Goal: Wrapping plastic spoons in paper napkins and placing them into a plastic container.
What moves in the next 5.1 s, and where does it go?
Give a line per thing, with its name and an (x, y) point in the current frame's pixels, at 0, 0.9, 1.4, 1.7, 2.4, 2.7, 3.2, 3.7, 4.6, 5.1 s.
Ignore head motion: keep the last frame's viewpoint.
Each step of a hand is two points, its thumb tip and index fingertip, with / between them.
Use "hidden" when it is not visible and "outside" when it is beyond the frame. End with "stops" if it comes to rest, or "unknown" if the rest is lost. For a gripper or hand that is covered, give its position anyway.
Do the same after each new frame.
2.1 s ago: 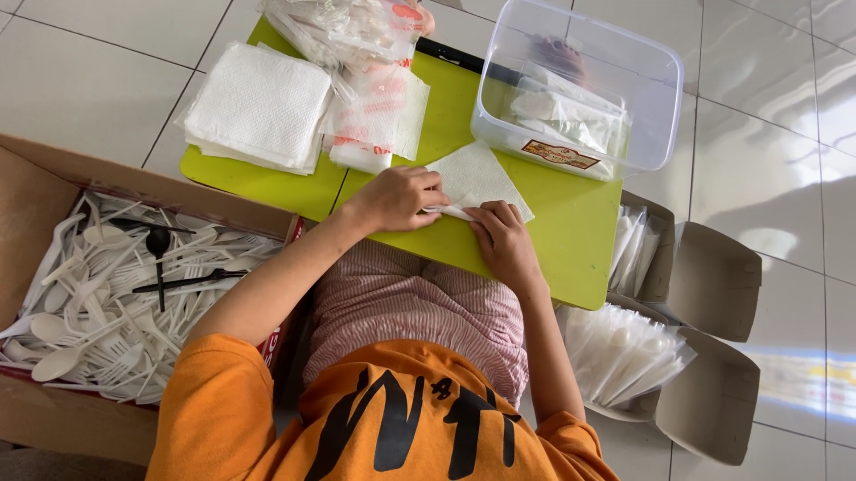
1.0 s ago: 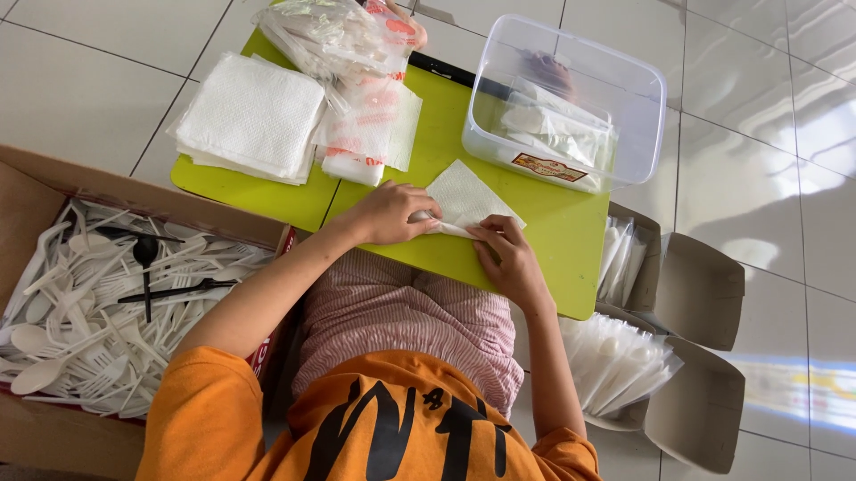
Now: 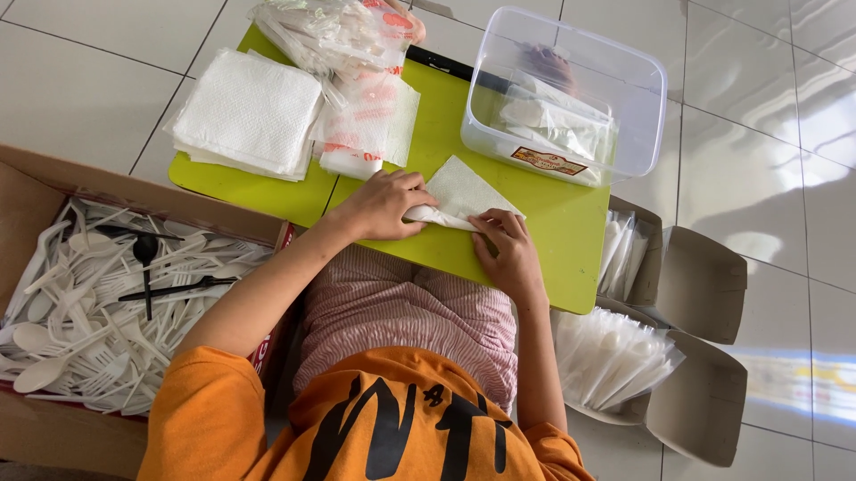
left hand: (424, 223)/(430, 204) (413, 195)/(426, 184) (411, 195)/(433, 185) (406, 189)/(427, 182) (425, 200)/(421, 195) (424, 192)/(417, 181) (419, 206)/(420, 188) (421, 204)/(421, 194) (426, 198)/(424, 186) (422, 210)/(430, 193)
right hand: (474, 237)/(471, 219) (492, 232)/(485, 223) (494, 232)/(487, 213) (501, 229)/(490, 213) (512, 227)/(506, 220) (510, 226)/(507, 222) (509, 226)/(506, 221) (508, 225)/(507, 216) stops

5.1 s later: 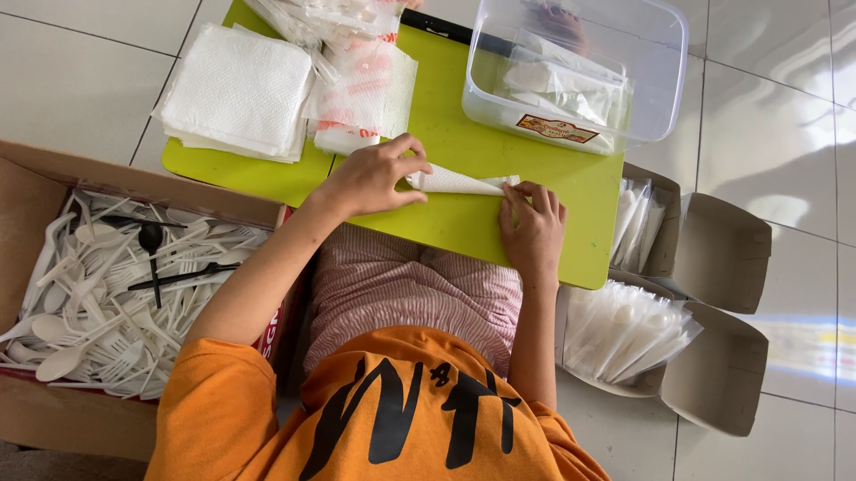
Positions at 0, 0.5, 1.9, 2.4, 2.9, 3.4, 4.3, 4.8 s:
white paper napkin wrapped around plastic cutlery: (460, 182) (466, 183) (462, 168) (456, 176) (453, 186) (519, 128) (585, 140) (572, 142)
left hand: (419, 189)/(426, 170) (426, 175)/(429, 163) (421, 151)/(429, 136) (426, 156)/(412, 163) (419, 148)/(410, 174) (376, 164)/(373, 125) (347, 150)/(346, 144) (399, 226)/(413, 226)
right hand: (504, 204)/(505, 186) (505, 202)/(507, 193) (495, 208)/(498, 197) (500, 204)/(499, 190) (501, 201)/(500, 193) (508, 203)/(516, 195) (536, 204)/(544, 191) (521, 201)/(527, 192)

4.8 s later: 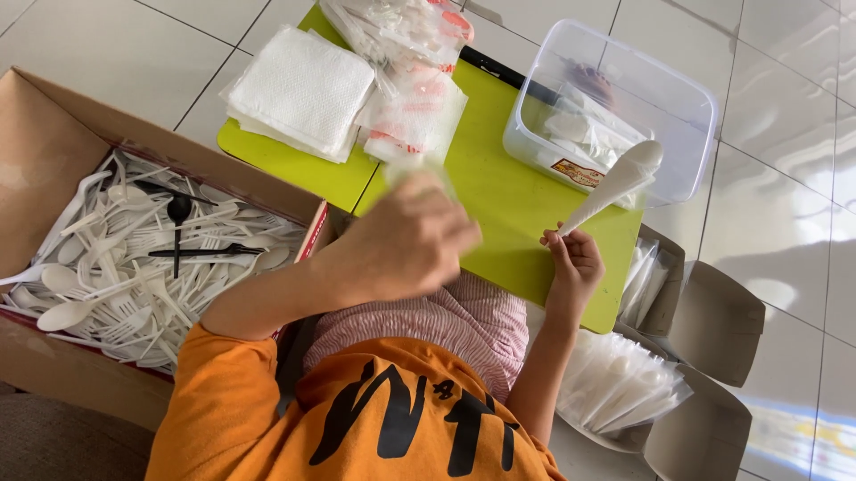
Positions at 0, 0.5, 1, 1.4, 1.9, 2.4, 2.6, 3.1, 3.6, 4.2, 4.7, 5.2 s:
white paper napkin wrapped around plastic cutlery: (610, 188) (589, 186) (591, 185) (591, 179) (589, 175) (584, 170) (578, 170) (582, 178) (557, 185) (590, 188) (595, 205) (585, 197)
small clear plastic sleeve: (417, 178) (463, 248) hidden hidden hidden hidden hidden (474, 262) (480, 261) (483, 229) (479, 253) (471, 256)
left hand: (446, 235)/(459, 238) (468, 320)/(491, 318) (398, 324)/(418, 305) (440, 304)/(424, 286) (459, 287)/(453, 278) (458, 305)/(451, 303) (456, 310)/(447, 312) (462, 218)/(484, 226) (480, 208)/(485, 217) (484, 205)/(486, 202) (494, 236)/(489, 227) (494, 235)/(486, 230)
right hand: (551, 236)/(558, 228) (526, 232)/(535, 224) (528, 231)/(536, 223) (527, 229)/(535, 220) (525, 225)/(533, 218) (516, 220)/(525, 214) (513, 222)/(524, 215) (522, 222)/(528, 216) (498, 230)/(506, 225) (522, 219)/(531, 217) (534, 209)/(540, 207) (515, 211)/(522, 209)

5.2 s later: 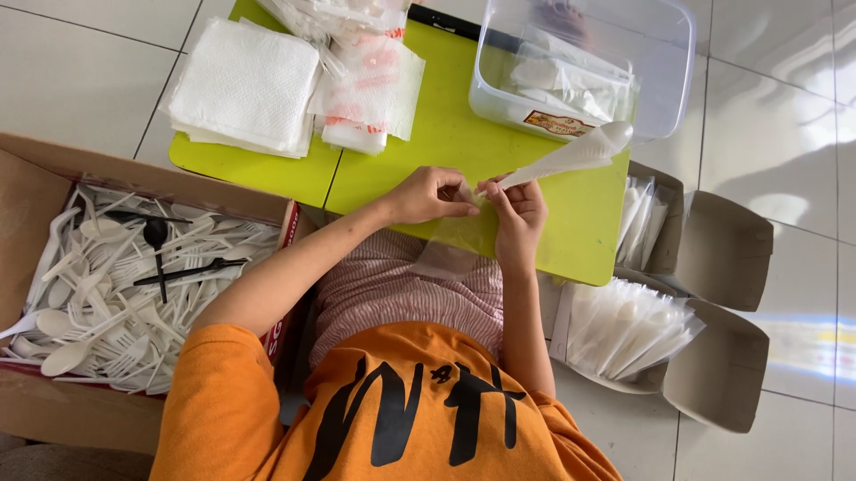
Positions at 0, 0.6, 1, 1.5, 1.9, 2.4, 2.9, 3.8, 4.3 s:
white paper napkin wrapped around plastic cutlery: (564, 158) (565, 166) (567, 168) (564, 162) (553, 156) (552, 168) (553, 171) (520, 176) (518, 185)
small clear plastic sleeve: (455, 238) (444, 232) (446, 233) (443, 233) (444, 234) (444, 231) (450, 231) (438, 217) (424, 220)
left hand: (475, 212)/(466, 208) (475, 199)/(456, 193) (470, 206)/(471, 186) (474, 202)/(471, 191) (471, 205)/(468, 194) (473, 198)/(466, 182) (475, 197)/(474, 189) (463, 182)/(463, 176) (455, 184)/(455, 185)
right hand: (492, 184)/(500, 180) (495, 189)/(506, 186) (496, 187)/(505, 184) (490, 189)/(502, 185) (482, 190)/(494, 186) (480, 191)/(490, 189) (483, 191)/(485, 186) (497, 185)/(487, 189) (559, 195)/(563, 179)

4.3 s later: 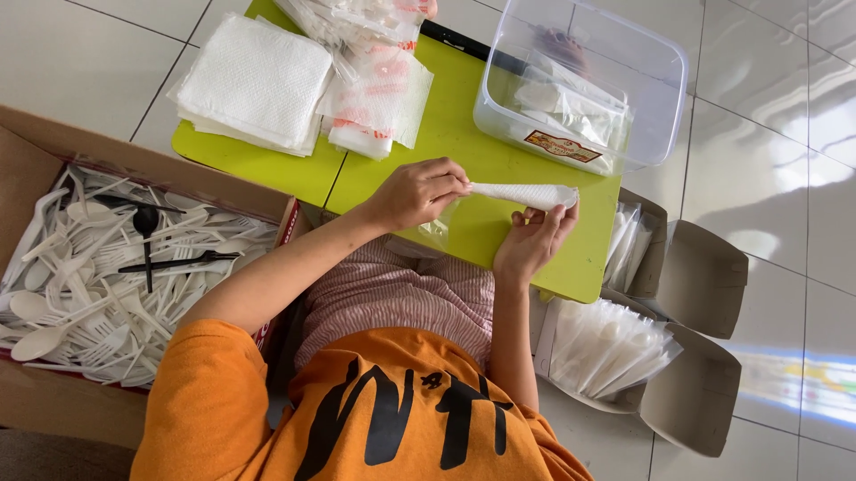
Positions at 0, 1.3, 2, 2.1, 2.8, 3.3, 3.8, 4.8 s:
white paper napkin wrapped around plastic cutlery: (524, 195) (428, 240) (437, 209) (433, 210) (570, 49) (595, 63) (561, 80) (539, 120)
small clear plastic sleeve: (431, 224) (436, 246) (448, 216) (445, 214) (572, 49) (596, 64) (560, 81) (539, 120)
left hand: (463, 190)/(463, 192) (470, 203)/(468, 170) (449, 153)/(446, 157) (439, 143)/(437, 148) outside (538, 56)/(545, 57) (508, 79)/(520, 79) (19, 157)/outside
right hand: (563, 207)/(567, 192) (469, 203)/(461, 193) (442, 225)/(449, 220) (440, 234)/(448, 226) (612, 116)/(613, 117) (642, 68)/(645, 53) (571, 119)/(582, 117) (67, 184)/(35, 162)

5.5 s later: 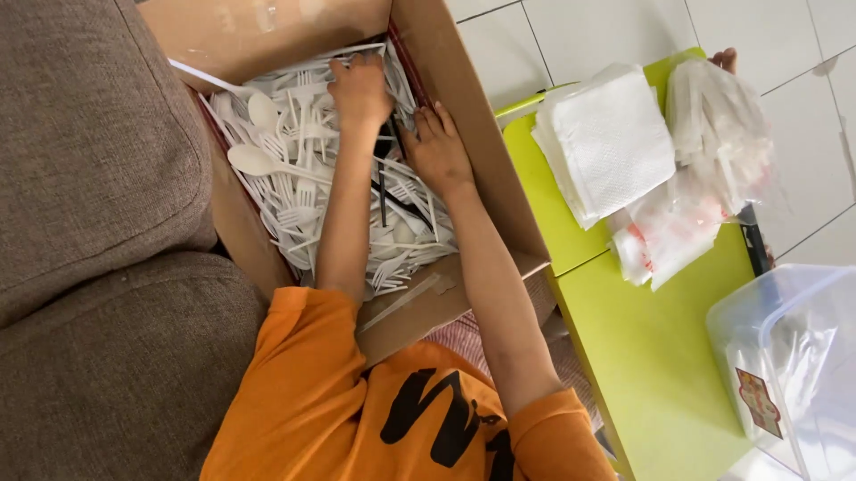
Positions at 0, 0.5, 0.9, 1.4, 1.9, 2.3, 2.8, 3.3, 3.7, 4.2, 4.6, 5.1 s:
white plastic spoon: hidden (398, 100) (439, 91) (446, 114) (445, 108) (463, 123) (451, 114) (431, 96) (423, 91) (418, 109) (403, 121) (411, 117)
white plastic fork: hidden hidden hidden hidden hidden hidden (363, 52) (378, 116) (403, 101) (414, 110) (398, 118) (405, 113)
left hand: (373, 99)/(372, 69) (371, 116)/(385, 107) (418, 125)/(428, 117) (450, 134)/(428, 117) (388, 68)/(398, 69) (421, 135)/(423, 112) (364, 50)/(372, 38) (381, 116)/(378, 104) (395, 100)/(389, 87) (418, 101)/(423, 49) (329, 71)/(368, 57) (377, 63)/(383, 44)
right hand: (404, 150)/(411, 134) (439, 135)/(433, 99) (455, 109)/(461, 73) (459, 104)/(460, 97) (475, 85)/(456, 93) (475, 81)/(456, 103) (445, 118)/(446, 97) (437, 109)/(429, 84) (428, 117)/(424, 82) (428, 130)/(419, 106) (417, 136)/(410, 139) (436, 144)/(428, 127)

